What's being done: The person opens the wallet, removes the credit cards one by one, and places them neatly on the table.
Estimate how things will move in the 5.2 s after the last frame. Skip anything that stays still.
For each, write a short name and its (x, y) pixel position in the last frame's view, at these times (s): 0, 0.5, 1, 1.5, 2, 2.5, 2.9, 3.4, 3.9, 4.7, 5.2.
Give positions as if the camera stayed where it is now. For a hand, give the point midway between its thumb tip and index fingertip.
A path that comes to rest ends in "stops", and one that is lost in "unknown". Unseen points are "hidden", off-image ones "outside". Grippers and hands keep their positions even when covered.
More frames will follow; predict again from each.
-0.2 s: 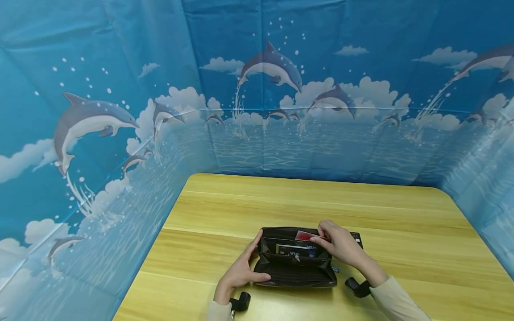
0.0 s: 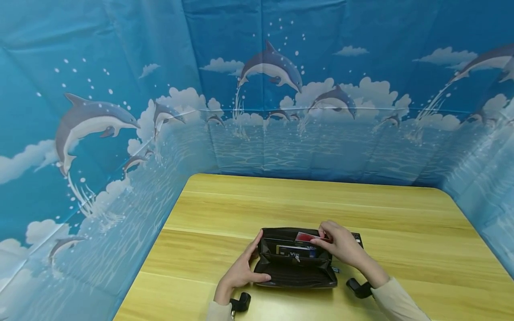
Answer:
red and white card: (309, 238) (309, 238) (313, 234) (316, 231) (317, 231) (321, 227) (321, 225) (330, 219) (338, 225) (364, 224) (374, 230)
right hand: (326, 241) (328, 241) (330, 238) (332, 236) (333, 238) (336, 235) (336, 235) (343, 229) (354, 222) (381, 220) (390, 226)

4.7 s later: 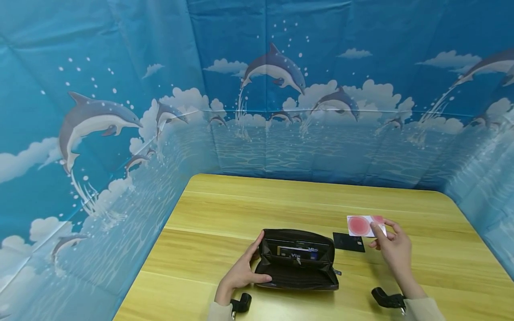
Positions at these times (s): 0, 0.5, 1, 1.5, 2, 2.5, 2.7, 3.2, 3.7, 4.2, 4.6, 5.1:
red and white card: (366, 226) (376, 233) (382, 240) (385, 244) (383, 246) (383, 247) (383, 247) (382, 247) (382, 247) (382, 247) (380, 247) (387, 248)
right hand: (384, 222) (392, 229) (400, 236) (405, 240) (402, 243) (402, 245) (402, 245) (400, 245) (399, 244) (400, 244) (398, 240) (350, 223)

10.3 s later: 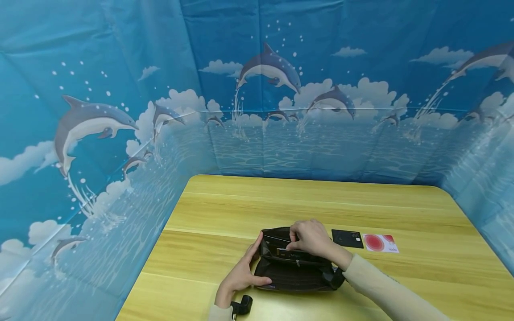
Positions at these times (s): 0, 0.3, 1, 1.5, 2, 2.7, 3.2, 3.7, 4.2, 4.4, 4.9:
black VIP card with silver chip: (279, 239) (279, 239) (280, 236) (283, 232) (284, 224) (296, 217) (311, 214) (337, 215) (365, 220) (385, 224) (408, 235)
right hand: (298, 247) (298, 246) (298, 239) (299, 229) (300, 223) (310, 214) (327, 211) (354, 215) (385, 218) (404, 223) (429, 234)

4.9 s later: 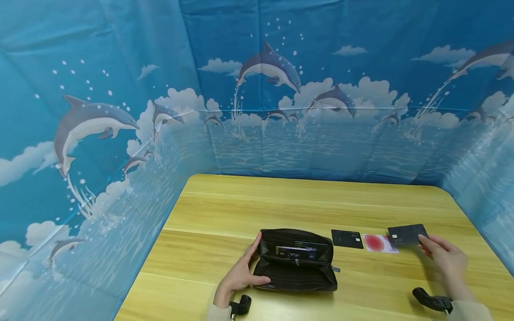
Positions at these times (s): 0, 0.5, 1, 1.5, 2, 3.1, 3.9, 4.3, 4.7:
black VIP card with silver chip: (408, 235) (419, 243) (420, 246) (419, 246) (419, 246) (417, 245) (415, 244) (421, 244) (421, 244)
right hand: (428, 235) (441, 243) (439, 251) (438, 253) (439, 253) (439, 254) (441, 247) (391, 224) (328, 239)

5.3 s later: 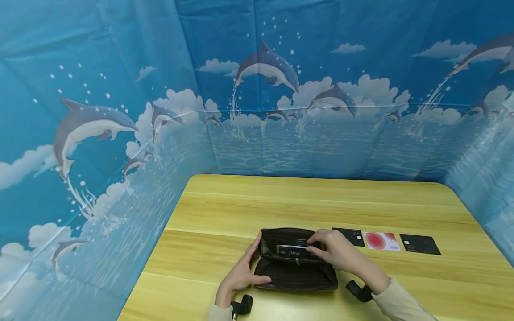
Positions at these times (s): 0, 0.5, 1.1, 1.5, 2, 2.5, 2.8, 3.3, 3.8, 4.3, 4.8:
right hand: (315, 248) (319, 243) stops

